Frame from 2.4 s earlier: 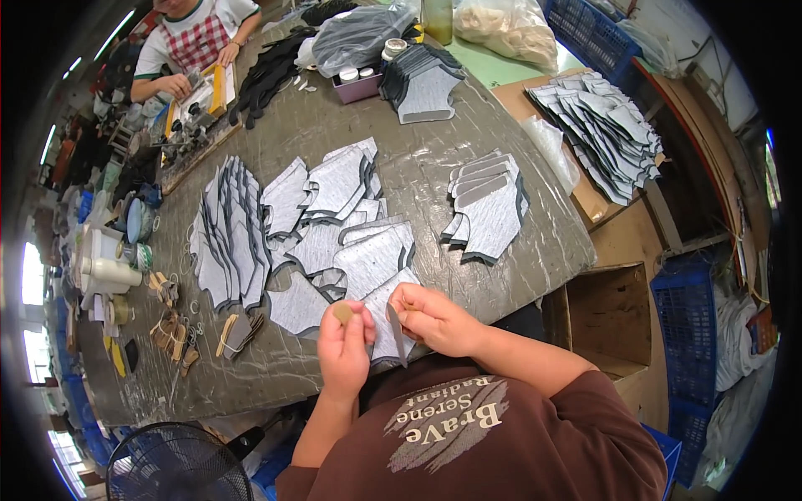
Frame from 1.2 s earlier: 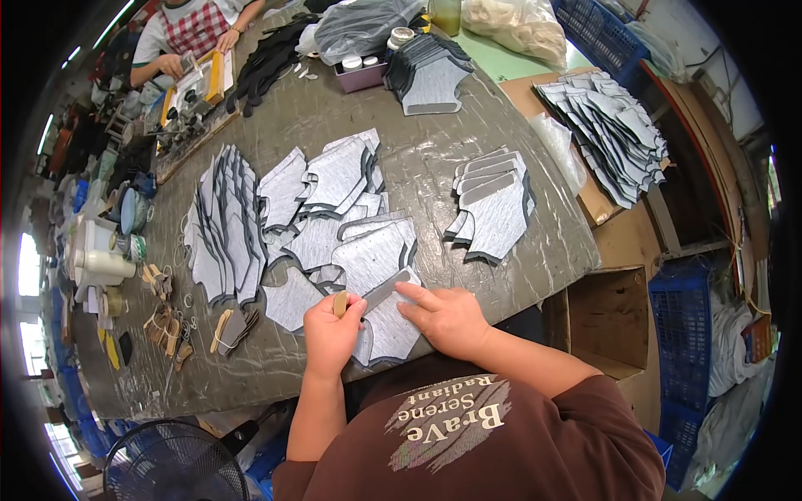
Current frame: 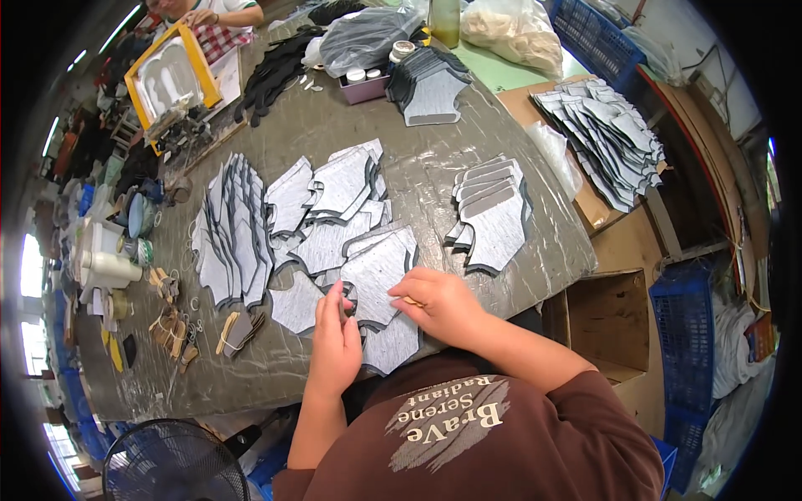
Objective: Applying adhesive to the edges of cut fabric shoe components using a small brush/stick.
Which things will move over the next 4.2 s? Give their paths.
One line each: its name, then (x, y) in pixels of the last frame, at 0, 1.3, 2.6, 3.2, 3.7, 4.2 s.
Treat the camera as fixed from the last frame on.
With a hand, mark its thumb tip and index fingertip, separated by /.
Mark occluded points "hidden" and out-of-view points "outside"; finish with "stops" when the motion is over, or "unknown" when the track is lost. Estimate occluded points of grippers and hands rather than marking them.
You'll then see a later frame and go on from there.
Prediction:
grey fabric shoe piece: (376, 278) (374, 275) (374, 275) (378, 283) (382, 306) (412, 325)
dark grey adhesive strip: hidden (397, 348) (372, 257) (372, 259) (376, 278) (410, 298)
tan backing paper scraps: (410, 302) (401, 311) hidden (414, 269) (414, 260) hidden
left hand: (352, 320)/(341, 291) (376, 325)/(372, 317) (349, 268)/(347, 271) (349, 280)/(345, 280) (353, 300)/(349, 299) (358, 304)/(358, 301)
right hand: (401, 304)/(397, 296) (388, 319)/(387, 327) (398, 292)/(392, 276) (397, 281)/(404, 247) (395, 275)/(406, 260) (435, 270)/(444, 262)

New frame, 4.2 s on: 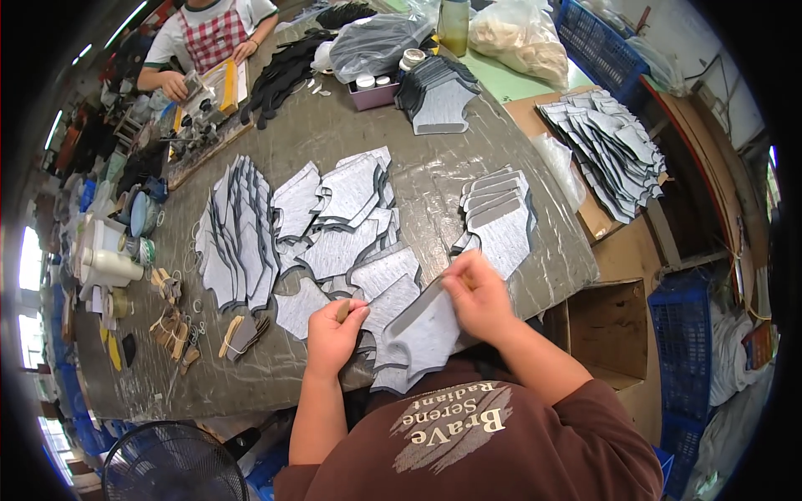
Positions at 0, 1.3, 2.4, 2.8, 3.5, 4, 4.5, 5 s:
grey fabric shoe piece: (421, 333) (502, 240) stops
grey fabric shoe piece: (390, 307) (390, 307) (390, 307) (390, 307) (390, 307) (390, 307) (390, 307) (403, 337)
dark grey adhesive strip: (417, 306) (499, 209) stops
dark grey adhesive strip: hidden hidden hidden (399, 341) (368, 290) (384, 303) (385, 300) (392, 317)
tan backing paper scraps: hidden (421, 312) (423, 313) (420, 316) (433, 296) hidden hidden hidden
left hand: (363, 311)/(363, 307) (387, 325)/(391, 286) (395, 330)/(397, 293) (374, 316)/(388, 299) (347, 314)/(338, 306) (360, 316)/(360, 317) (361, 315)/(358, 314) (373, 329)/(361, 305)
right hand: (442, 278)/(451, 271) (396, 318)/(400, 318) (398, 324)/(400, 328) (401, 318)/(404, 324) (425, 295)/(432, 283) (411, 327)/(407, 313) (411, 325)/(410, 310) (426, 309)/(434, 299)

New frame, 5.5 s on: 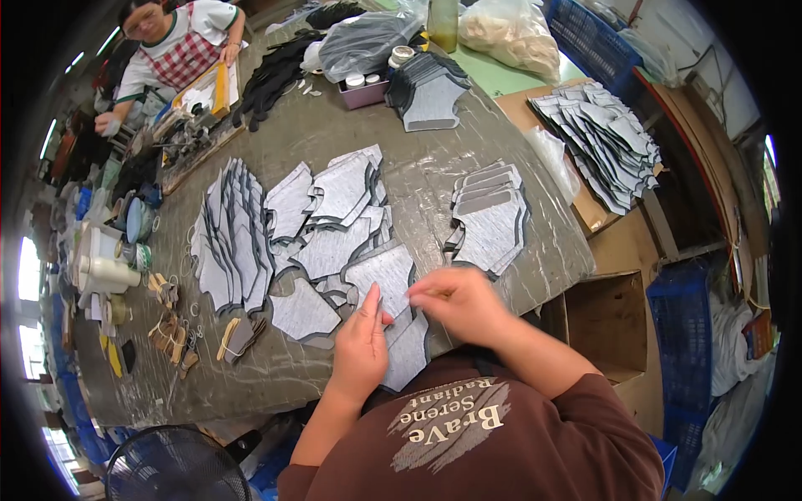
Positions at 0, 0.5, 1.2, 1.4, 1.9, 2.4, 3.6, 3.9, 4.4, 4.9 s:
grey fabric shoe piece: (382, 277) (382, 277) (382, 277) (382, 277) (382, 277) (382, 277) (376, 294) (368, 297) (434, 279) (421, 324)
dark grey adhesive strip: hidden hidden (401, 317) (428, 342) (371, 302) (377, 265) (374, 263) (370, 276) (440, 234) (459, 247)
tan backing paper scraps: hidden (413, 308) (427, 302) (418, 326) (612, 291) hidden hidden hidden hidden hidden
darker grey fabric shoe piece: hidden hidden hidden hidden hidden hidden hidden (366, 283) (372, 288) (377, 302)
left hand: (374, 320)/(372, 287) (388, 322)/(388, 287) (405, 330)/(400, 295) (408, 334)/(408, 326) (358, 313)/(359, 311) (349, 272)/(350, 271) (346, 281)/(342, 274) (328, 278)/(342, 284) (330, 281)/(342, 277) (408, 369)/(396, 371)
right hand: (421, 292)/(417, 289) (393, 315)/(396, 319) (405, 315)/(406, 321) (425, 315)/(424, 323) (626, 285)/(631, 282) (575, 262)/(580, 250) (403, 270)/(408, 255) (399, 292)/(404, 290) (457, 234)/(463, 230) (461, 239)/(458, 244)

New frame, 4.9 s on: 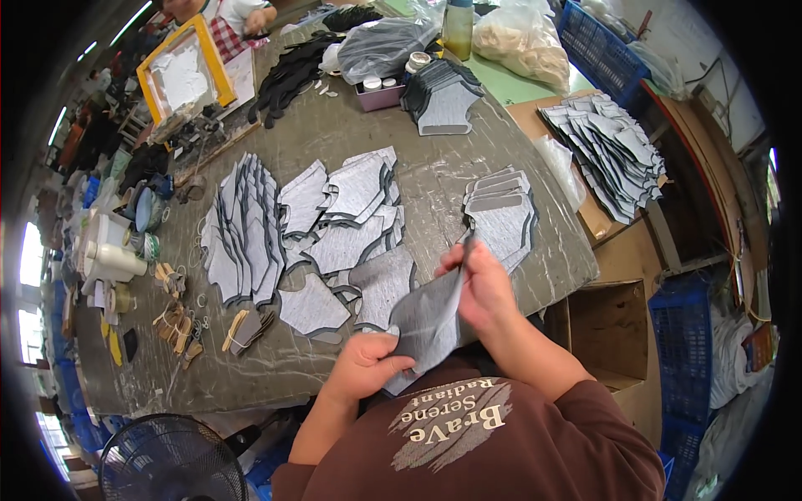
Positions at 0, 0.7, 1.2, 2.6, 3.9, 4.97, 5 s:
grey fabric shoe piece: (430, 319) (515, 233) stops
dark grey adhesive strip: (467, 248) (518, 205) stops
loose bunch of grey and tan strips: (251, 329) (251, 329) (250, 323) (309, 311) (302, 318) (320, 307) (321, 307)
rubber-banded bundle of tan strips: (234, 331) (234, 331) (236, 321) (294, 306) (282, 327) (238, 339) (238, 339)
left hand: (414, 365)/(402, 367) (410, 377)/(399, 340) (249, 340)/(227, 318) (320, 330)/(279, 306) (292, 324)/(274, 312) (295, 334)/(295, 323) (290, 334)/(289, 324)
right hand: (470, 240)/(467, 246) (437, 333)/(429, 294) (412, 345)/(398, 305) (317, 291)/(310, 285) (306, 303)/(302, 298) (326, 284)/(324, 270) (327, 284)/(325, 271)

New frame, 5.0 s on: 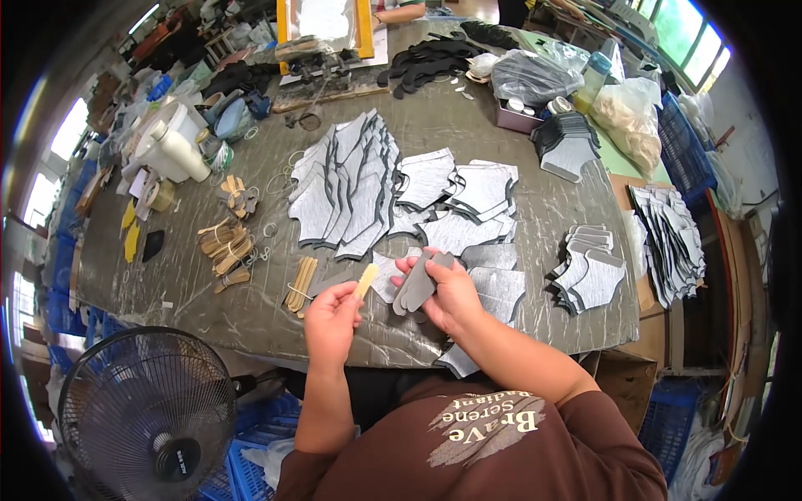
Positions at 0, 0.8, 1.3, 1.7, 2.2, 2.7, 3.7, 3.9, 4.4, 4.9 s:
loose bunch of grey and tan strips: (420, 283) (409, 292) (386, 303) (359, 329) (361, 325) (357, 332) (353, 326) (353, 325) (349, 327) (363, 326)
left hand: (366, 300)/(367, 289) (398, 323)/(398, 308) (367, 333)/(370, 313) (343, 340)/(349, 324) (343, 330)/(346, 325) (336, 330)/(335, 320) (342, 348)/(335, 344) (352, 348)/(347, 344) (348, 338)/(330, 311) (354, 336)/(354, 308)
right hand: (422, 264)/(421, 251) (410, 271)/(406, 264) (378, 304)/(381, 286) (371, 338)/(356, 308) (374, 332)/(369, 318) (377, 327)/(362, 307) (375, 330)/(370, 316) (374, 331)/(370, 316) (376, 336)/(368, 317) (372, 336)/(362, 304)

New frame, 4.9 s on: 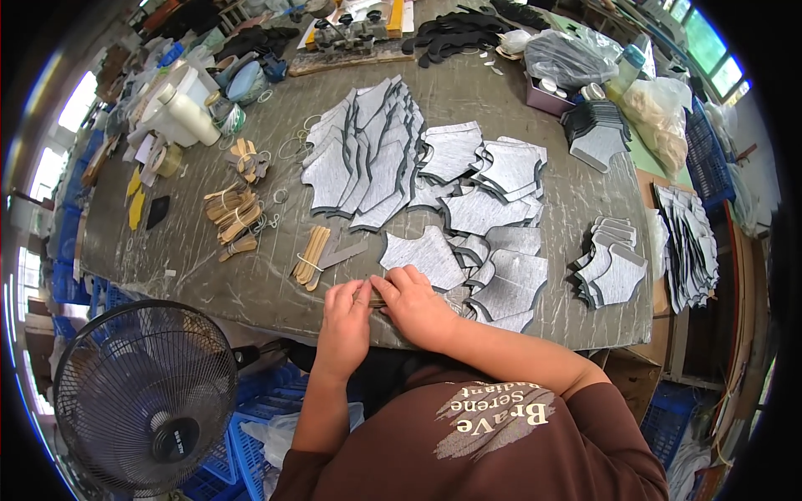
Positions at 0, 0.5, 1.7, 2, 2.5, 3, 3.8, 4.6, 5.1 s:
loose bunch of grey and tan strips: (375, 302) hidden (360, 319) (375, 302) (400, 273) (393, 279) (389, 284) (390, 304) (466, 299)
single grey strip with tan backing: (345, 253) (345, 253) (365, 306) (364, 290) (364, 263) (376, 280) hidden hidden hidden
left hand: (365, 312)/(366, 283) (371, 316)/(369, 282) (351, 309)/(352, 303) (396, 300)/(398, 290) (356, 295)/(357, 296) (397, 305)/(395, 304) (396, 308)/(397, 309) (369, 289)/(365, 243) (468, 295)/(473, 265)
right hand: (383, 313)/(376, 279) (387, 312)/(376, 278) (386, 339)/(370, 322) (400, 346)/(381, 327) (413, 288)/(407, 269) (401, 291)/(393, 278) (398, 296)/(394, 273) (398, 311)/(383, 295) (480, 304)/(476, 301)

